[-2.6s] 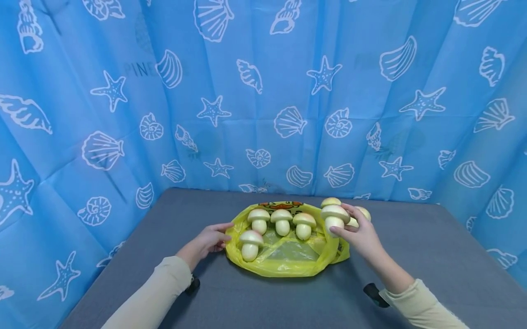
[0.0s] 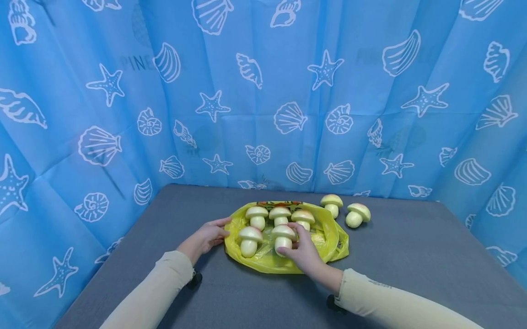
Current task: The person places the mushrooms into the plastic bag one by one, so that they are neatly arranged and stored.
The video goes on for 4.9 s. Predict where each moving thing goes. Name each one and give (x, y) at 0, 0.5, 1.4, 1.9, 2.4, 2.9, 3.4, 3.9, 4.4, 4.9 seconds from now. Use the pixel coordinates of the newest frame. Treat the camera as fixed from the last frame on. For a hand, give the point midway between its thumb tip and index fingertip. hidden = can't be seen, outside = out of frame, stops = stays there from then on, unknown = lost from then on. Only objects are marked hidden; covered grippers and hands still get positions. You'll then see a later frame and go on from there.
right hand: (287, 237) (280, 242) (279, 243) (282, 243) (292, 239) (303, 234) (313, 227) (327, 217) (336, 211) (343, 209)

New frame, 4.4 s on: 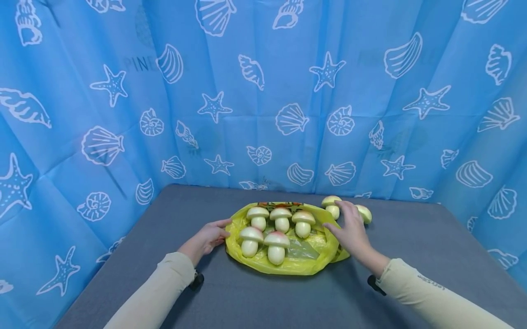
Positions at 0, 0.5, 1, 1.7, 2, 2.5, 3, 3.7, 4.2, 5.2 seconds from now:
white mushroom with pink-tinged cap: (361, 215) (361, 215) (361, 215) (361, 215) (361, 215) (361, 215) (355, 215) (356, 213) (356, 212) (349, 216)
right hand: (337, 212) (344, 210) (350, 206) (358, 204) (361, 205) (363, 208) (361, 209) (363, 208) (363, 206) (354, 209)

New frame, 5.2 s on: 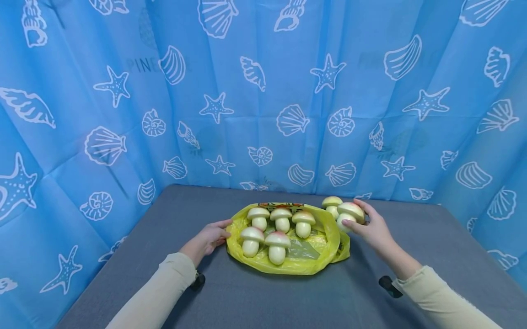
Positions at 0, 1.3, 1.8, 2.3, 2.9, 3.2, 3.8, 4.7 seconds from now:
white mushroom with pink-tinged cap: (349, 216) (335, 224) (329, 225) (322, 229) (309, 241) (305, 244) (303, 249) (302, 250)
right hand: (354, 209) (341, 217) (335, 219) (326, 223) (311, 235) (307, 238) (305, 245) (309, 239)

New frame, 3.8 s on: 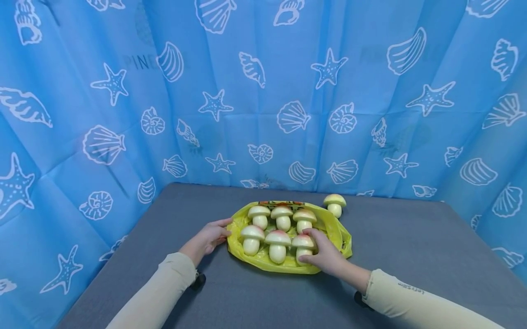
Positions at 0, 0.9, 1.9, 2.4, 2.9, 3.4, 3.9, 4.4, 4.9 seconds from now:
right hand: (306, 244) (311, 238) (337, 203) (345, 200) (343, 201) (341, 202) (340, 203) (339, 203) (346, 203)

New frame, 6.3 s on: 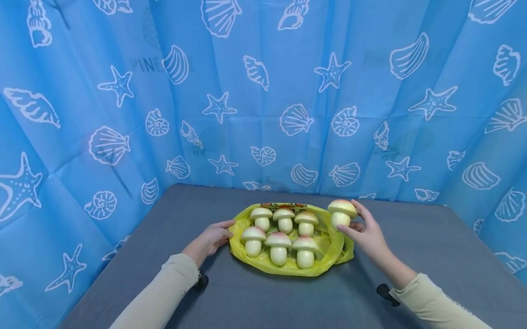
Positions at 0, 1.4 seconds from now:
white mushroom with yellowish cap: (341, 215) (327, 234)
right hand: (351, 212) (333, 233)

